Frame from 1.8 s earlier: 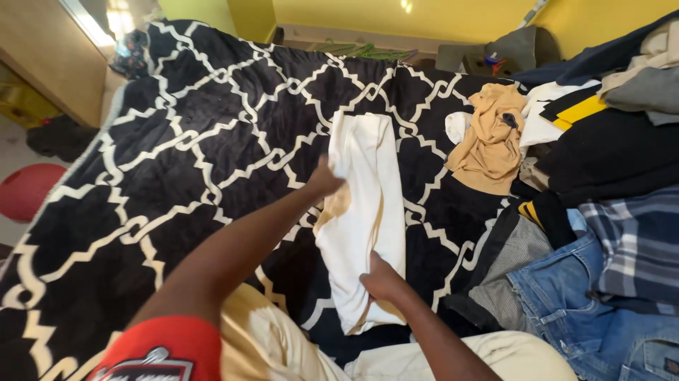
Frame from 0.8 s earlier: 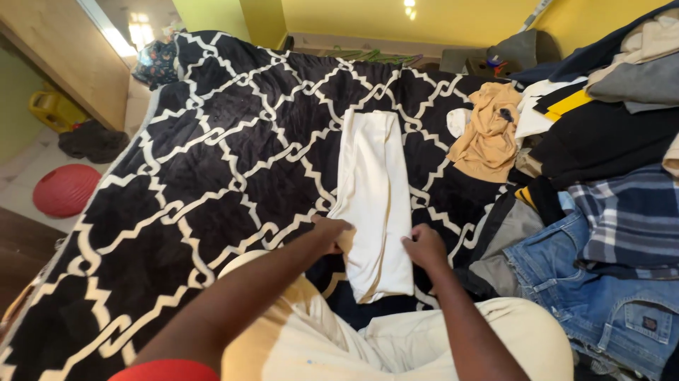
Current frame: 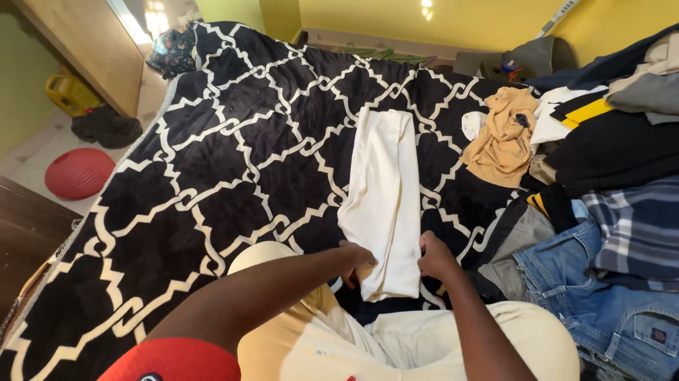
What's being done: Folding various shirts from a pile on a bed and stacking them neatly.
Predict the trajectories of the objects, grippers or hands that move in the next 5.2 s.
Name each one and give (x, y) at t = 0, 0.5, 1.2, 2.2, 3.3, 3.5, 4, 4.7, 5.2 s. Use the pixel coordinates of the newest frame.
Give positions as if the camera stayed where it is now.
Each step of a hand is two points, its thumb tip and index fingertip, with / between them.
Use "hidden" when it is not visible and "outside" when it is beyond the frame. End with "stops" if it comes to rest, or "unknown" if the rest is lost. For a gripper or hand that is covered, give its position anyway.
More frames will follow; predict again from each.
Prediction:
white garment: (383, 201) (382, 191) (388, 190) (401, 209) (395, 218) (391, 218) (393, 217) (398, 211) (352, 163)
left hand: (361, 238)/(348, 257) (387, 232)/(381, 240) (369, 235)/(384, 210) (377, 177)/(370, 186) (368, 221)/(365, 221) (360, 226)/(358, 223) (375, 210)/(353, 206) (381, 180)/(381, 189) (327, 135)/(329, 130)
right hand: (420, 259)/(421, 247) (401, 255)/(404, 218) (407, 248)/(410, 218) (427, 201)/(432, 188) (416, 221)/(427, 210) (413, 224)/(422, 213) (412, 215)/(425, 216) (421, 210)/(418, 206) (429, 205)/(425, 200)

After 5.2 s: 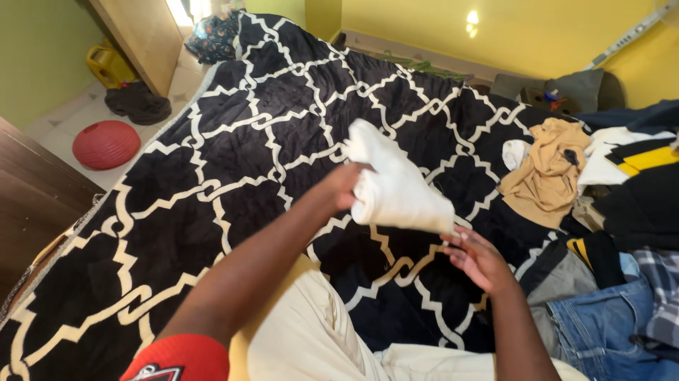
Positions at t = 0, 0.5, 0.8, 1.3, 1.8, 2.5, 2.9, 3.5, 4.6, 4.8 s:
white garment: (395, 185) (255, 89) (255, 118) stops
tan printed t-shirt: (547, 173) (547, 173) (547, 173) (547, 173) (547, 173) (547, 173) (547, 173) (547, 173) (477, 197) (463, 210)
left hand: (368, 149)/(368, 143) (259, 108)/(248, 108) (256, 145)/(256, 148) (310, 199)/(300, 187) (429, 233)/(424, 228) (412, 234)/(407, 226) (406, 232)/(402, 222) (411, 217)/(413, 209) (415, 203)/(408, 216) (415, 227)/(417, 227)
right hand: (462, 236)/(458, 229) (455, 241)/(451, 240) (450, 244)/(449, 242) (451, 247)/(449, 242) (475, 242)/(469, 236) (505, 239)/(503, 238) (487, 242)/(487, 239) (497, 221)/(504, 215) (443, 260)/(434, 264) (413, 287)/(400, 289)

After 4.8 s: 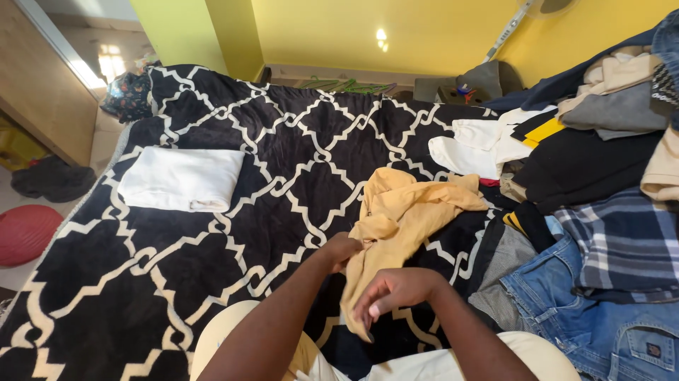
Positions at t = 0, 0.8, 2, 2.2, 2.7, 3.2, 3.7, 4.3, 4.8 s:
tan printed t-shirt: (401, 220) (404, 219) (418, 244) (430, 242) (422, 237) (422, 239) (409, 232) (412, 195) (430, 169)
left hand: (366, 245)/(369, 244) (373, 277)/(388, 274) (374, 258)/(377, 237) (349, 216)/(353, 209) (342, 197)/(341, 196) (374, 258)/(369, 252) (301, 183)/(306, 176) (285, 162)/(294, 155) (299, 152)/(308, 150)
right hand: (371, 310)/(360, 316) (387, 244)/(391, 229) (419, 239)/(400, 232) (448, 216)/(437, 204) (467, 200)/(464, 199) (471, 200)/(466, 205) (477, 242)/(469, 232) (525, 191)/(520, 180) (527, 191)/(536, 181)

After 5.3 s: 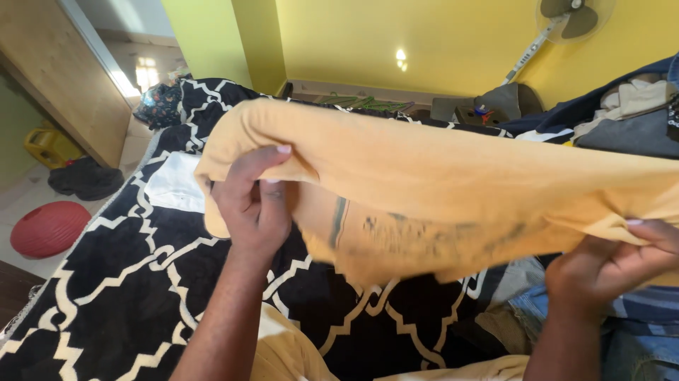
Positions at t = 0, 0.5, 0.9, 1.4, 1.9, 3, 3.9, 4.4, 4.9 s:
tan printed t-shirt: (424, 196) (384, 246) (382, 263) (382, 263) (380, 249) (381, 244) (380, 244) stops
left hand: (268, 172)/(284, 154) (315, 182)/(308, 142) (326, 230)/(321, 226) (308, 263)/(298, 267) (318, 195)/(320, 189) (337, 225)/(318, 228) (293, 195)/(293, 202) (284, 198)/(272, 194) (318, 237)/(320, 236)
right hand: (604, 229)/(625, 228) (453, 174)/(474, 152) (446, 259)/(458, 243) (454, 278)/(456, 273) (430, 201)/(430, 198) (432, 212)/(456, 213) (440, 218)/(448, 224) (438, 218)/(446, 223) (431, 225)/(444, 224)

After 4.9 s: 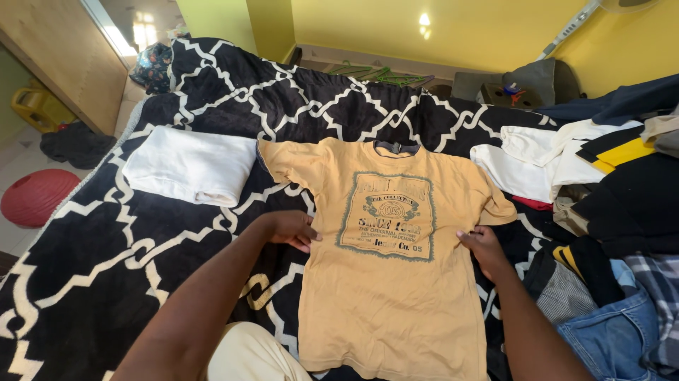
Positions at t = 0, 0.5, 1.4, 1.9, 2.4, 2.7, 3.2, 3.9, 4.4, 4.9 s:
tan printed t-shirt: (388, 254) (394, 260) (392, 255) (390, 243) (395, 252) (398, 282) (396, 292) (395, 292) (396, 302) (395, 295)
left hand: (321, 239)/(324, 235) (327, 269)/(330, 265) (314, 172)/(308, 170) (331, 155)/(331, 138) (345, 150)/(342, 154) (347, 196)/(345, 197) (340, 204)/(338, 205) (395, 214)/(394, 224) (386, 230)/(382, 236) (371, 220)/(366, 212)
right hand: (456, 230)/(471, 229) (468, 237)/(475, 239) (482, 198)/(492, 200) (459, 176)/(469, 153) (474, 176)/(475, 174) (475, 227)/(469, 225) (460, 231)/(467, 227) (419, 217)/(427, 220) (424, 222)/(431, 225) (436, 223)/(445, 224)

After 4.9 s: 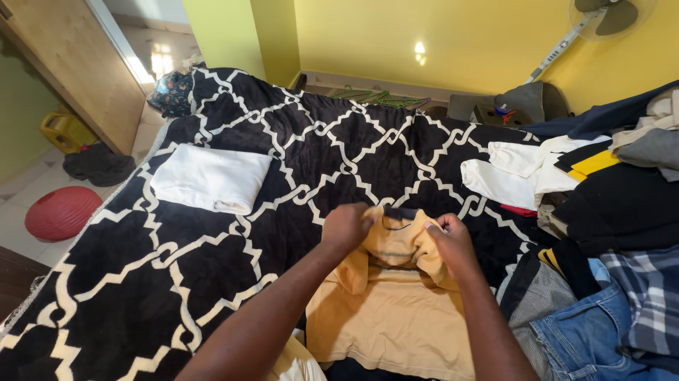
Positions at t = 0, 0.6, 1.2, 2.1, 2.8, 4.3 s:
left hand: (371, 223)/(367, 217) (382, 215)/(376, 215) (397, 227)/(395, 223) (404, 243)/(403, 228) (379, 215)/(377, 209) (367, 200)/(360, 194)
right hand: (428, 226)/(436, 227) (416, 224)/(416, 221) (406, 225)/(399, 224) (415, 229)/(397, 222) (403, 231)/(402, 218) (360, 255)/(367, 256)

